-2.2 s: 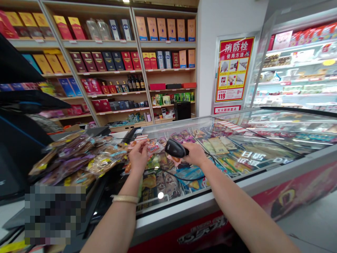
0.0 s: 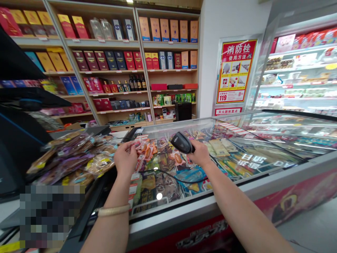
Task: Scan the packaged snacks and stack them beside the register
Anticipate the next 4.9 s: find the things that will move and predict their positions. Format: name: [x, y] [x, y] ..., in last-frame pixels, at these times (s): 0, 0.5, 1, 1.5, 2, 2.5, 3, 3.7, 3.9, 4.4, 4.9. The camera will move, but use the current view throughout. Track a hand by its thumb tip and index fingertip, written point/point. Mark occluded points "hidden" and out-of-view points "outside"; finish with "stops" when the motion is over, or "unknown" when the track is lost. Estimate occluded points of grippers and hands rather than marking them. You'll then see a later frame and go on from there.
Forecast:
black handheld barcode scanner: [182, 143] [175, 151] [181, 143] [186, 140] [185, 140] [185, 141] [179, 146] [174, 153] [175, 150] [185, 141] [185, 141]
small orange snack packet: [135, 145] [151, 148] [160, 148] [179, 155] [181, 154] [181, 154] hidden hidden hidden hidden hidden
small orange snack packet: hidden hidden hidden hidden [136, 154] [137, 148] [153, 145] [151, 148] [151, 148] [172, 156] [174, 155]
left hand: [134, 146]/[136, 143] [150, 148]/[151, 146] [157, 151]/[158, 149] [177, 164]/[182, 162] [145, 164]/[137, 155] [141, 149]/[138, 147] [151, 147]/[150, 144] [151, 146]/[151, 146] [152, 146]/[152, 146] [170, 165]/[176, 162] [151, 158]/[150, 150]
right hand: [188, 151]/[185, 145] [180, 159]/[178, 151] [187, 151]/[185, 146] [189, 147]/[188, 144] [189, 148]/[188, 145] [188, 149]/[188, 145] [183, 154]/[181, 148] [179, 160]/[176, 152] [182, 157]/[179, 150] [189, 148]/[188, 143] [187, 148]/[187, 144]

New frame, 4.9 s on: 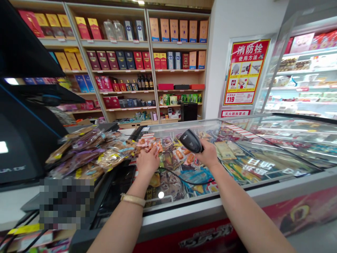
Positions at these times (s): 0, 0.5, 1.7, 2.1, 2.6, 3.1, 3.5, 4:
black handheld barcode scanner: [191, 141] [190, 142] [183, 148] [189, 143] [188, 144] stops
small orange snack packet: [151, 148] [154, 148] [159, 147] [181, 158] [181, 163] stops
left hand: [156, 156]/[156, 149] [157, 153]/[159, 148] [160, 146]/[159, 150] [180, 163]/[186, 158] [151, 146]/[146, 139] [153, 148]/[144, 146] [148, 149]/[145, 146] [145, 151]/[146, 147]
right hand: [193, 149]/[193, 145] [192, 149]/[192, 144] [189, 155]/[186, 148] [193, 150]/[191, 144] [189, 151]/[190, 145] stops

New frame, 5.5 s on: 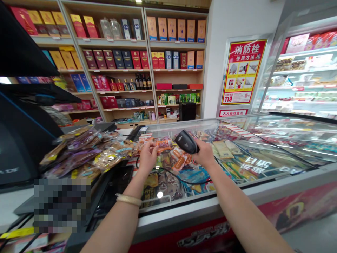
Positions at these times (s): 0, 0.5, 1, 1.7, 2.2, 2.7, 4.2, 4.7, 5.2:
black handheld barcode scanner: [186, 142] [189, 141] [187, 142] [179, 150] [183, 145] [188, 142] [180, 150] [187, 143] [187, 142]
small orange snack packet: [161, 144] [176, 152] [177, 153] hidden hidden hidden hidden hidden hidden
small orange snack packet: hidden hidden [148, 146] [160, 145] [163, 147] [179, 158] hidden hidden hidden
small orange snack packet: hidden hidden hidden hidden hidden hidden [159, 144] [167, 150] [177, 154]
left hand: [159, 146]/[157, 148] [171, 156]/[176, 150] [154, 150]/[153, 147] [156, 149]/[162, 144] [163, 151]/[165, 146] [172, 155]/[178, 152] [154, 147]/[153, 140] [167, 152]/[163, 148] [167, 156]/[168, 148]
right hand: [190, 150]/[189, 145] [192, 148]/[191, 144] [191, 150]/[189, 145] [184, 158]/[182, 152] [188, 153]/[186, 147] [191, 150]/[189, 144] [185, 157]/[183, 151] [190, 150]/[189, 145] [190, 150]/[189, 144]

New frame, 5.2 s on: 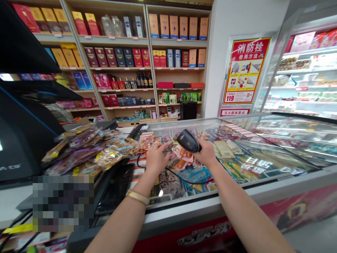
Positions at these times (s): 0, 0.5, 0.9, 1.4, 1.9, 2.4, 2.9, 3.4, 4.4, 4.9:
black handheld barcode scanner: [189, 141] [187, 143] [182, 149] [182, 147] [189, 141] [187, 142] [186, 143] [186, 143] [190, 141] [191, 139]
small orange snack packet: hidden [154, 147] [160, 144] [162, 144] [178, 150] [175, 151] hidden hidden hidden hidden
small orange snack packet: hidden hidden hidden hidden hidden [156, 144] [158, 145] [162, 148] [171, 146] [172, 152]
left hand: [168, 154]/[169, 147] [155, 151]/[156, 148] [156, 147]/[157, 143] [159, 146]/[159, 143] [171, 151]/[177, 147] [164, 154]/[166, 148] [165, 152]/[163, 145] [160, 151]/[160, 149] [172, 149]/[169, 146] [156, 147]/[158, 143]
right hand: [192, 149]/[191, 143] [190, 151]/[189, 145] [183, 158]/[184, 150] [184, 157]/[185, 149] [191, 149]/[190, 143] [191, 150]/[189, 145] [190, 152]/[188, 146] [191, 151]/[188, 146] [192, 148]/[192, 144] [193, 147]/[193, 143]

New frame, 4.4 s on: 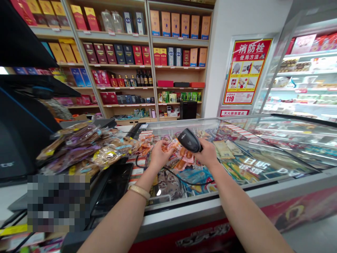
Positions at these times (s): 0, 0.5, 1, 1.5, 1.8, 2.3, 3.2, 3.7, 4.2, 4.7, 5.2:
black handheld barcode scanner: [190, 141] [191, 139] [190, 140] [185, 145] [183, 147] [184, 146] [188, 142] [184, 146] [182, 150] [186, 143] [186, 142]
small orange snack packet: hidden hidden [148, 142] [158, 137] [160, 139] [161, 139] [173, 150] hidden hidden hidden hidden
small orange snack packet: hidden hidden hidden hidden hidden hidden [146, 141] [157, 141] [160, 142] [166, 142] hidden
left hand: [171, 149]/[168, 146] [156, 146]/[157, 142] [145, 144]/[147, 145] [151, 139]/[149, 139] [154, 139]/[151, 140] [157, 139]/[152, 140] [149, 152]/[150, 146] [159, 140]/[156, 137] [160, 140]/[159, 144] [165, 144]/[166, 140] [158, 134]/[156, 130]
right hand: [192, 148]/[192, 145] [193, 147]/[193, 143] [192, 147]/[193, 146] [189, 153]/[187, 148] [187, 156]/[185, 149] [189, 155]/[186, 149] [191, 150]/[190, 146] [187, 156]/[186, 149] [184, 158]/[184, 151] [189, 151]/[188, 146] [190, 149]/[189, 144]

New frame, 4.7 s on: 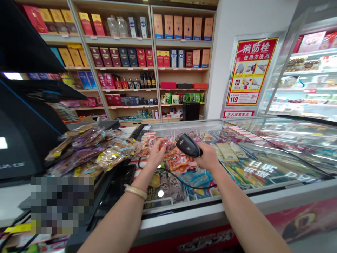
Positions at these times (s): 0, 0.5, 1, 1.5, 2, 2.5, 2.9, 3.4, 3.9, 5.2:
small orange snack packet: hidden [159, 143] [161, 146] [164, 149] [160, 139] [163, 144] [163, 143] [178, 150] [178, 150] hidden
small orange snack packet: hidden hidden hidden hidden hidden hidden hidden hidden [159, 155] [171, 147]
left hand: [167, 146]/[169, 142] [160, 136]/[158, 131] unknown
right hand: [192, 154]/[190, 148] [192, 151]/[191, 146] [189, 153]/[186, 146] [190, 155]/[187, 148] [188, 156]/[188, 149] [187, 159]/[187, 151] [189, 157]/[188, 151] [196, 149]/[197, 148] [195, 149]/[195, 147] [194, 150]/[195, 148]

